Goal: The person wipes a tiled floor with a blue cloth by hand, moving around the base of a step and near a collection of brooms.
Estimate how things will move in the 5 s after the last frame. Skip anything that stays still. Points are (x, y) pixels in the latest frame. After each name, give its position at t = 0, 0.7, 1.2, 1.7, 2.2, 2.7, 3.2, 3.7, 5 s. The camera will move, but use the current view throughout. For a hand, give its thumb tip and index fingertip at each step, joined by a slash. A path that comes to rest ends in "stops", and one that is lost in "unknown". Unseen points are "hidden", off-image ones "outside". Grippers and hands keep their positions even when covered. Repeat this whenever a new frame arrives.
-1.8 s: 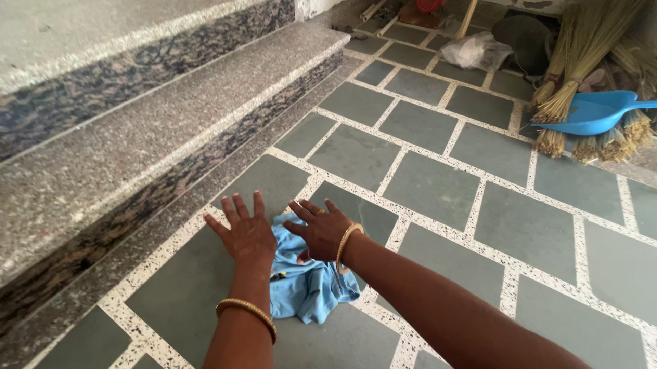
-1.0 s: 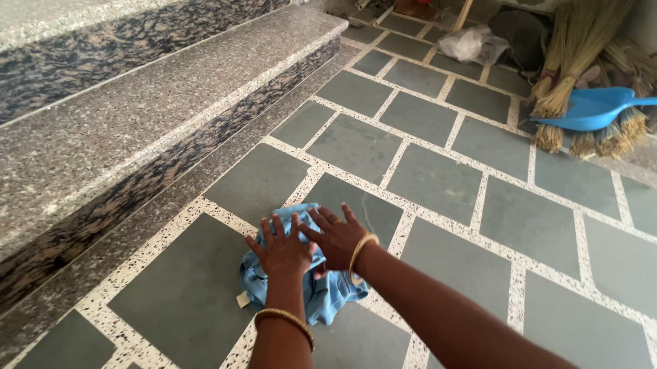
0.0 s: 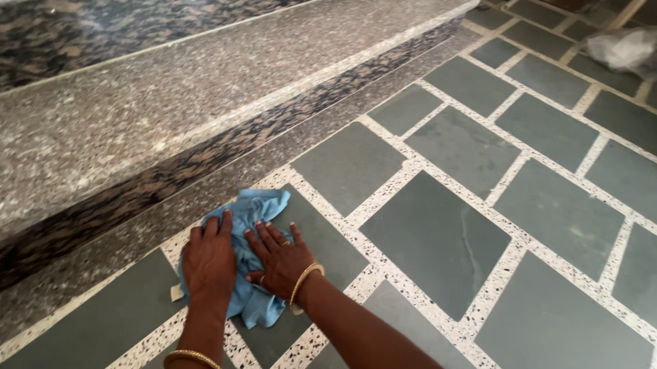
blue cloth: (236, 256) (162, 283) (191, 273) (176, 299) (122, 297) (57, 308) (91, 291) (11, 345) outside
left hand: (224, 249)/(225, 216) (180, 259)/(164, 233) (216, 238)/(203, 215) (200, 271)/(185, 245) (149, 266)/(133, 243) (85, 275)/(59, 257) (125, 265)/(103, 243) (37, 305)/(6, 287) outside
right hand: (245, 277)/(247, 231) (188, 312)/(186, 245) (219, 287)/(222, 236) (209, 314)/(209, 263) (165, 306)/(162, 252) (105, 316)/(100, 265) (143, 303)/(157, 236) (55, 327)/(40, 290) outside

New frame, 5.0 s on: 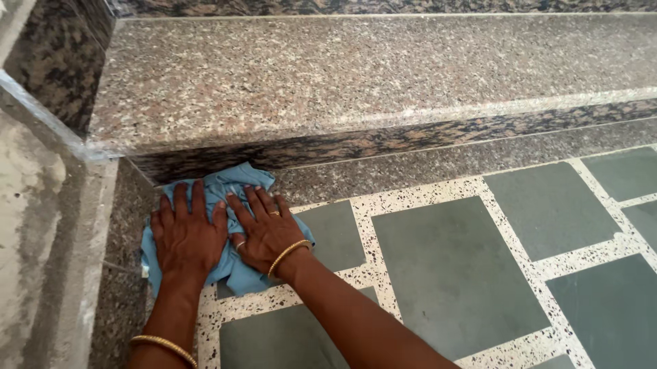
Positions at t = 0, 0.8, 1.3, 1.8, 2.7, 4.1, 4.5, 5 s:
blue cloth: (222, 230) (289, 289) (362, 279) (399, 299) (453, 284) (493, 214) (486, 217) (524, 227)
left hand: (220, 203)/(195, 180) (288, 269)/(248, 248) (360, 285)/(342, 246) (406, 295)/(398, 253) (458, 296)/(444, 256) (506, 214)/(498, 181) (495, 218)/(482, 185) (539, 229)/(516, 199)
right hand: (236, 236)/(233, 195) (307, 303)/(301, 259) (373, 293)/(382, 248) (426, 318)/(434, 269) (476, 302)/(485, 256) (522, 227)/(528, 196) (507, 223)/(513, 195) (553, 234)/(550, 203)

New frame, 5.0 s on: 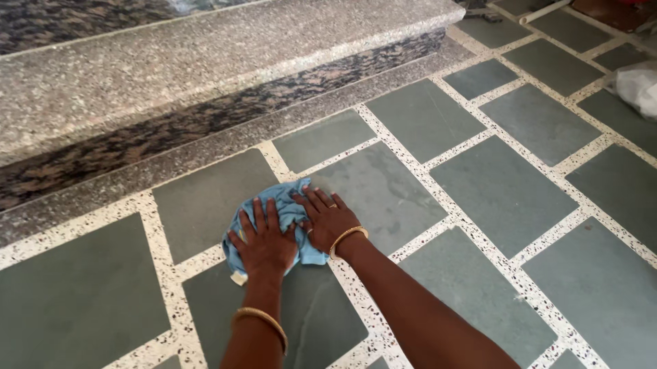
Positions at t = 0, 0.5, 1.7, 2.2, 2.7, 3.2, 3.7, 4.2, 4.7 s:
blue cloth: (275, 228) (270, 218) (289, 168) (287, 179) (325, 193) (333, 205) (329, 205) (318, 207) (342, 173)
left hand: (290, 224)/(266, 200) (283, 213)/(268, 185) (303, 166)/(286, 144) (297, 176)/(280, 155) (331, 193)/(312, 170) (340, 207)/(318, 184) (347, 205)/(320, 186) (336, 209)/(315, 182) (358, 176)/(341, 155)
right hand: (302, 225)/(296, 195) (291, 218)/(296, 190) (310, 168)/(314, 145) (305, 178)/(306, 154) (342, 193)/(342, 167) (351, 203)/(349, 176) (352, 200)/(347, 174) (341, 214)/(342, 180) (368, 186)/(367, 155)

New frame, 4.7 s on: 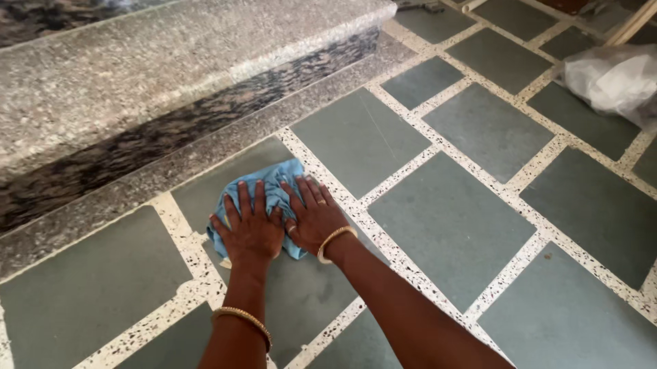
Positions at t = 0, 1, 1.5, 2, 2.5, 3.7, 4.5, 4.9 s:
blue cloth: (260, 209) (264, 219) (267, 188) (262, 171) (274, 160) (287, 160) (321, 156) (336, 133)
left hand: (279, 210)/(259, 185) (281, 215)/(255, 192) (280, 189)/(264, 161) (277, 177)/(256, 152) (288, 163)/(263, 142) (298, 162)/(269, 143) (334, 159)/(310, 138) (339, 133)/(319, 112)
right hand: (290, 222)/(287, 186) (290, 221)/(297, 185) (287, 197)/(297, 169) (286, 182)/(289, 156) (299, 166)/(293, 141) (301, 166)/(296, 137) (342, 158)/(335, 132) (343, 135)/(345, 109)

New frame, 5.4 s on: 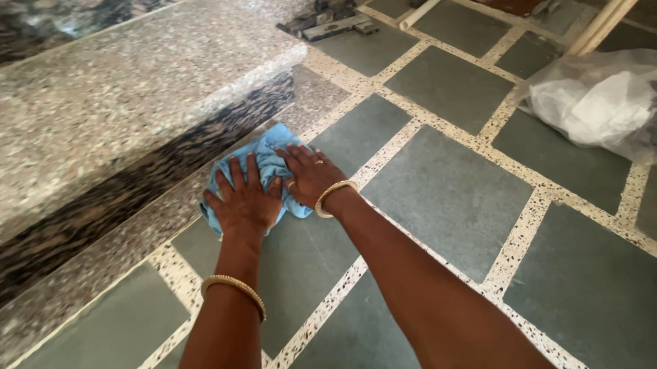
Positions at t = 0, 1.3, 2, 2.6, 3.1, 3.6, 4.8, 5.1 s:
blue cloth: (260, 179) (298, 161) (336, 143) (326, 130) (399, 128) (426, 134) (448, 148) (456, 165)
left hand: (277, 181)/(248, 156) (317, 164)/(294, 141) (347, 146)/(320, 124) (347, 128)/(321, 107) (425, 133)/(402, 107) (446, 153)/(425, 120) (476, 164)/(459, 134) (489, 196)/(470, 152)
right hand: (286, 184)/(281, 151) (323, 160)/(321, 133) (345, 146)/(347, 121) (347, 127)/(344, 102) (421, 130)/(416, 119) (442, 142)/(447, 113) (471, 153)/(471, 133) (479, 174)/(480, 153)

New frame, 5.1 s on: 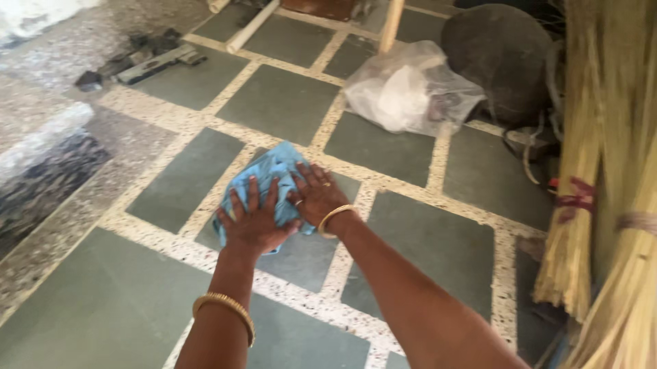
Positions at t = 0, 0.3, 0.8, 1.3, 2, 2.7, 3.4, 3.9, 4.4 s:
blue cloth: (266, 195) (274, 179) (287, 162) (299, 174) (346, 150) (362, 172) (373, 159) (384, 168) (433, 171)
left hand: (298, 220)/(276, 178) (303, 193)/(284, 162) (313, 175)/(296, 148) (323, 183)/(307, 157) (370, 159)/(358, 135) (388, 189)/(377, 160) (399, 166)/(389, 142) (410, 184)/(398, 157) (455, 184)/(445, 153)
right hand: (292, 197)/(294, 174) (300, 183)/(302, 160) (311, 166)/(312, 144) (324, 179)/(322, 155) (372, 150)/(372, 127) (390, 176)/(391, 152) (402, 156)/(405, 136) (413, 173)/(415, 150) (452, 170)/(458, 146)

